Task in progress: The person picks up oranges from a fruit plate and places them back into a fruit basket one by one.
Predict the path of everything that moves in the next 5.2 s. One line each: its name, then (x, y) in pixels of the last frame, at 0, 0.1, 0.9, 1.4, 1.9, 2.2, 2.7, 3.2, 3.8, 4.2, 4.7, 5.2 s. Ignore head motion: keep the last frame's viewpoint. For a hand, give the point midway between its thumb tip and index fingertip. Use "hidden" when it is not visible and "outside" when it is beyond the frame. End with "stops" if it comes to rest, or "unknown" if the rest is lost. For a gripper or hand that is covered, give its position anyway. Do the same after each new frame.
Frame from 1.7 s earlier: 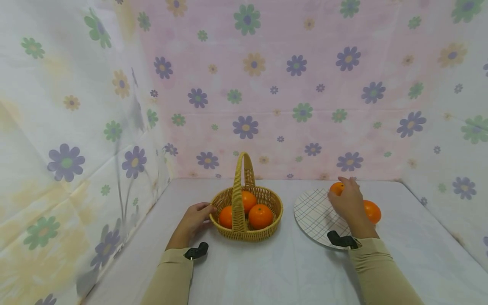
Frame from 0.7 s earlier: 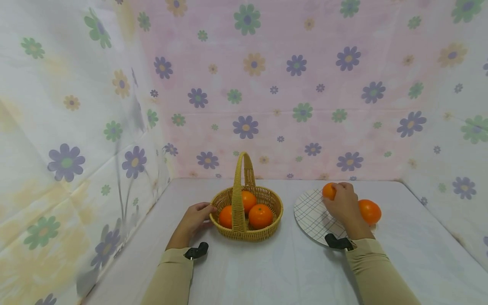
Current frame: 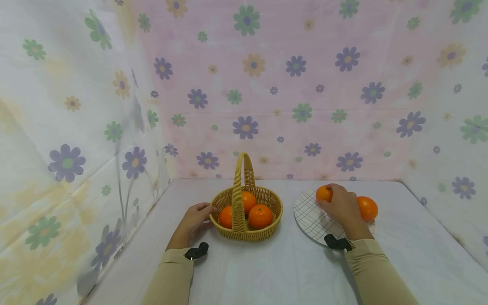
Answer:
small orange: (326, 196) (324, 196) (321, 198) (321, 199) (320, 196) (318, 195) (313, 191) (307, 191) (295, 194) (290, 195) (284, 196) (279, 198)
right hand: (318, 196) (318, 196) (315, 198) (314, 198) (315, 195) (312, 193) (306, 190) (301, 189) (289, 192) (285, 194) (278, 194) (271, 197)

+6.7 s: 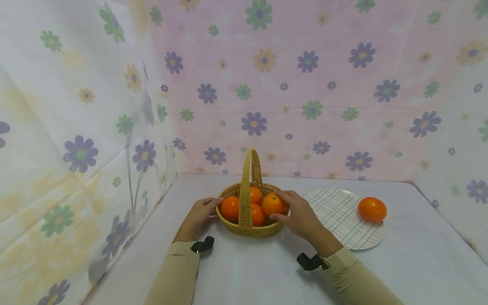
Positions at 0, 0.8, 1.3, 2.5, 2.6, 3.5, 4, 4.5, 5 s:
right hand: (267, 204) (268, 205) (268, 206) (268, 208) (268, 208) (303, 206) (340, 202) (367, 207) (369, 209)

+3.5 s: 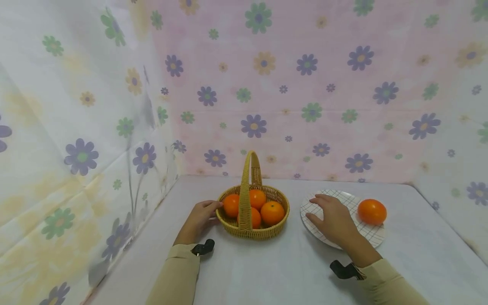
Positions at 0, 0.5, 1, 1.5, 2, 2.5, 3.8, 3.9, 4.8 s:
large orange: (372, 212) (372, 211) (371, 211) (371, 211) (368, 207) (359, 199) (325, 185) (319, 182) (281, 188)
right hand: (303, 208) (340, 204) (367, 209) (369, 211) (365, 208) (352, 192) (317, 179) (313, 177) (274, 188)

